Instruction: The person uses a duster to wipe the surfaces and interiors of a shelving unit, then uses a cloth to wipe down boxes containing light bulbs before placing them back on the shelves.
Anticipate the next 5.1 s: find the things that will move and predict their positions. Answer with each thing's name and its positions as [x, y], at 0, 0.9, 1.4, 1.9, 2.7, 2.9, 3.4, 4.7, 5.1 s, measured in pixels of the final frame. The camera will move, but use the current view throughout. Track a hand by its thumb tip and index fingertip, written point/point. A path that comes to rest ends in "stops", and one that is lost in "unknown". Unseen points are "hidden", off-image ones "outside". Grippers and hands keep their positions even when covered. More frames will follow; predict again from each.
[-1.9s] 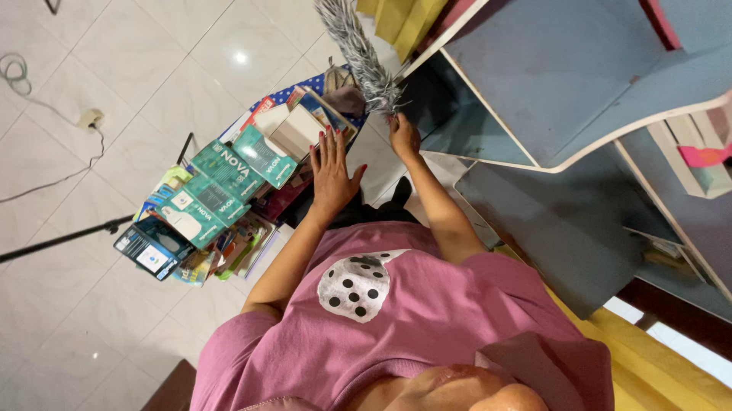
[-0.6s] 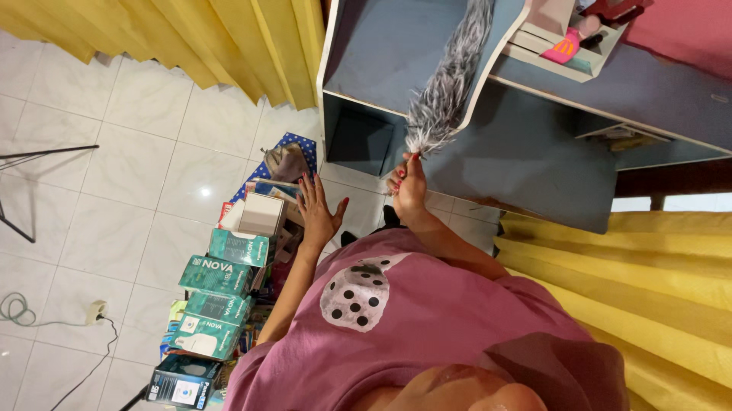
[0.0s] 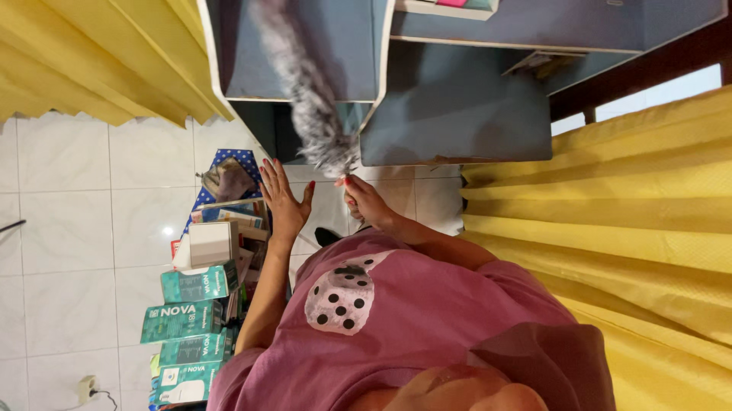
gray fluffy duster: [309, 97] [458, 160] [509, 140] [509, 128] [511, 106] [478, 100] [450, 99] [454, 150] [429, 175]
left hand: [312, 185]/[275, 160] [449, 181]/[426, 154] [473, 192]/[453, 163] [461, 195]/[440, 165] [430, 191]/[404, 164] [425, 187]/[400, 160] [422, 184]/[395, 155] [431, 188]/[406, 158] [446, 188]/[427, 156]
right hand: [351, 178]/[340, 184] [496, 208]/[496, 200] [515, 185]/[520, 173] [520, 172]/[523, 159] [495, 140]/[507, 127] [461, 139]/[464, 123] [441, 142]/[446, 127] [471, 201]/[473, 188] [473, 213]/[470, 201]

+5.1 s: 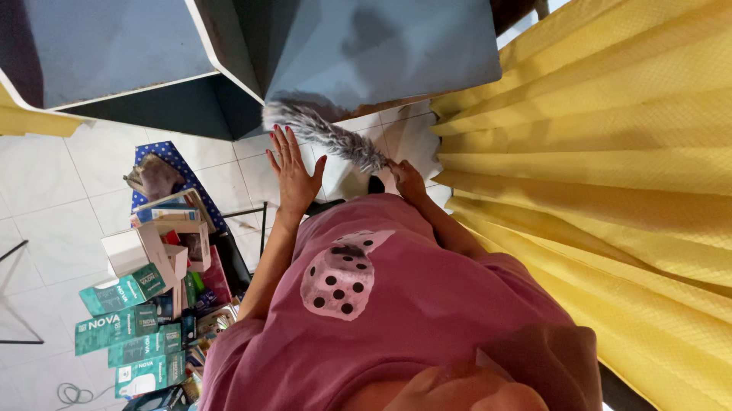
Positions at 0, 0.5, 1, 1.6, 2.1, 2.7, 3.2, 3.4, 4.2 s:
gray fluffy duster: [333, 137] [445, 89] [451, 56] [494, 103] [457, 95] [439, 47] [409, 17] [349, 29] [251, 67]
left hand: [326, 158]/[286, 128] [358, 158]/[324, 125] [396, 160]/[366, 126] [379, 136]/[351, 98] [379, 121]/[355, 76] [382, 95]/[346, 60] [376, 101]/[334, 75] [354, 113]/[307, 94] [258, 122]/[213, 113]
right hand: [392, 169]/[386, 157] [445, 151]/[452, 136] [467, 118]/[466, 106] [468, 154]/[478, 143] [457, 153]/[462, 146] [461, 104]/[462, 97] [393, 69]/[395, 67] [337, 81]/[341, 82] [264, 135]/[268, 127]

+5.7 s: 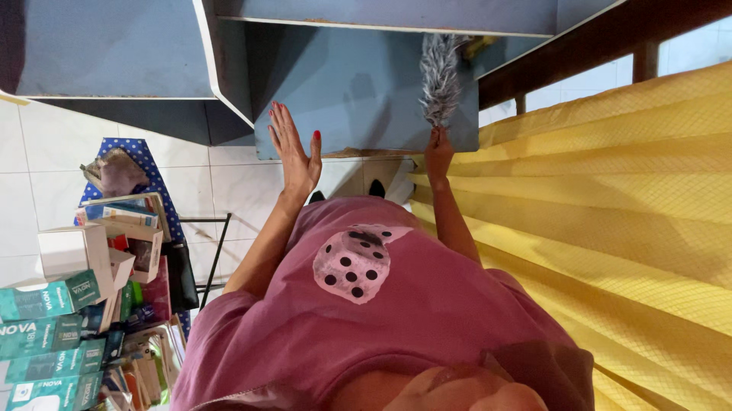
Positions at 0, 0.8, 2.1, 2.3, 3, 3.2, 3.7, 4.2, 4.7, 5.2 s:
gray fluffy duster: [439, 82] [298, 111] [481, 144] [493, 105] [544, 45] [475, 43] [414, 58] [442, 41] outside outside
left hand: [316, 132]/[281, 106] [318, 133]/[282, 107] [341, 133]/[313, 99] [356, 129]/[330, 94] [328, 44]/[281, 14] [322, 39]/[272, 9] [338, 51]/[292, 14] [273, 5]/outside outside outside
right hand: [437, 126]/[438, 121] [337, 159]/[332, 148] [470, 197]/[471, 197] [486, 181]/[493, 177] [533, 124]/[543, 110] [503, 128]/[508, 115] [463, 143]/[465, 122] [424, 122]/[418, 120] outside outside

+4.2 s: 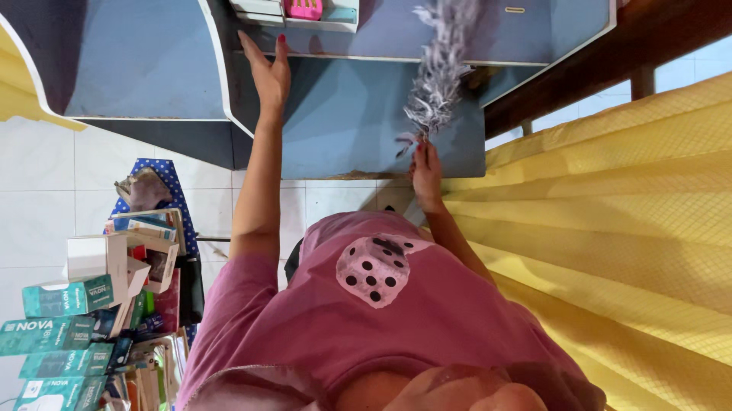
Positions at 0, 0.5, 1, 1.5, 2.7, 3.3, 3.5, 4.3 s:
gray fluffy duster: [440, 71] outside [465, 8] stops
white organizer box with cosmetics: [297, 11] [291, 5] outside outside [293, 122] [302, 129] [301, 117] [287, 66]
left hand: [282, 41]/[241, 31] [278, 14]/[230, 4] [271, 13]/[231, 3] [282, 13]/outside [284, 158]/[261, 152] [298, 157]/[277, 151] [298, 148]/[277, 140] [274, 101]/[280, 97]
right hand: [420, 143]/[415, 142] [360, 2]/[366, 5] [387, 11]/outside outside/[363, 5] [365, 148]/[364, 139] [354, 148]/[356, 148] [349, 137]/[352, 134] [325, 93]/[333, 92]

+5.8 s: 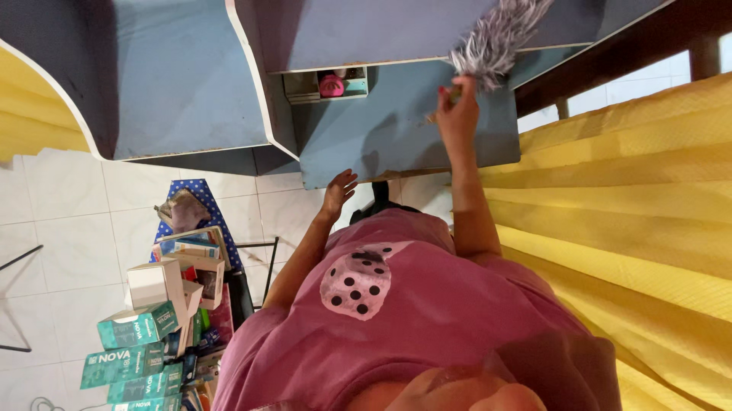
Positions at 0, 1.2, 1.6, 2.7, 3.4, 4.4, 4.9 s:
gray fluffy duster: [494, 43] [335, 86] [367, 153] [247, 87] [170, 124] [284, 134] [335, 173]
left hand: [344, 175]/[351, 168] [327, 164]/[327, 152] [308, 181]/[305, 170] [194, 234]/[197, 213] [145, 233]/[145, 214] [183, 168]/[145, 146] [300, 192]/[264, 169]
right hand: [445, 87]/[460, 76] [383, 152]/[377, 126] [442, 193]/[429, 175] [236, 176]/[233, 161] [190, 200]/[185, 194] [296, 209]/[293, 207] [360, 225]/[360, 201]

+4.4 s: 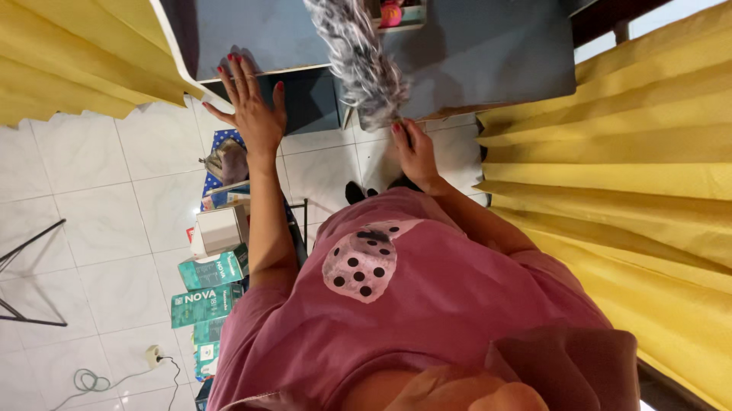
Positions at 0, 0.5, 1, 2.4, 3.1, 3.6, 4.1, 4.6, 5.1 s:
gray fluffy duster: [359, 59] [394, 111] [471, 83] [596, 63] [541, 90] [462, 85] [532, 81] [495, 74] [450, 109]
left hand: [280, 84]/[240, 59] [391, 113]/[361, 85] [404, 133]/[386, 104] [424, 140]/[394, 100] [426, 130]/[394, 100] [423, 110]/[391, 90] [417, 121]/[389, 97] [433, 103]/[411, 71] [428, 95]/[401, 61]
right hand: [394, 127]/[388, 127] [428, 160]/[427, 136] [464, 136]/[469, 132] [568, 118]/[577, 110] [538, 146]/[540, 142] [490, 132]/[487, 125] [538, 129]/[540, 117] [511, 122]/[514, 115] [491, 147]/[491, 144]

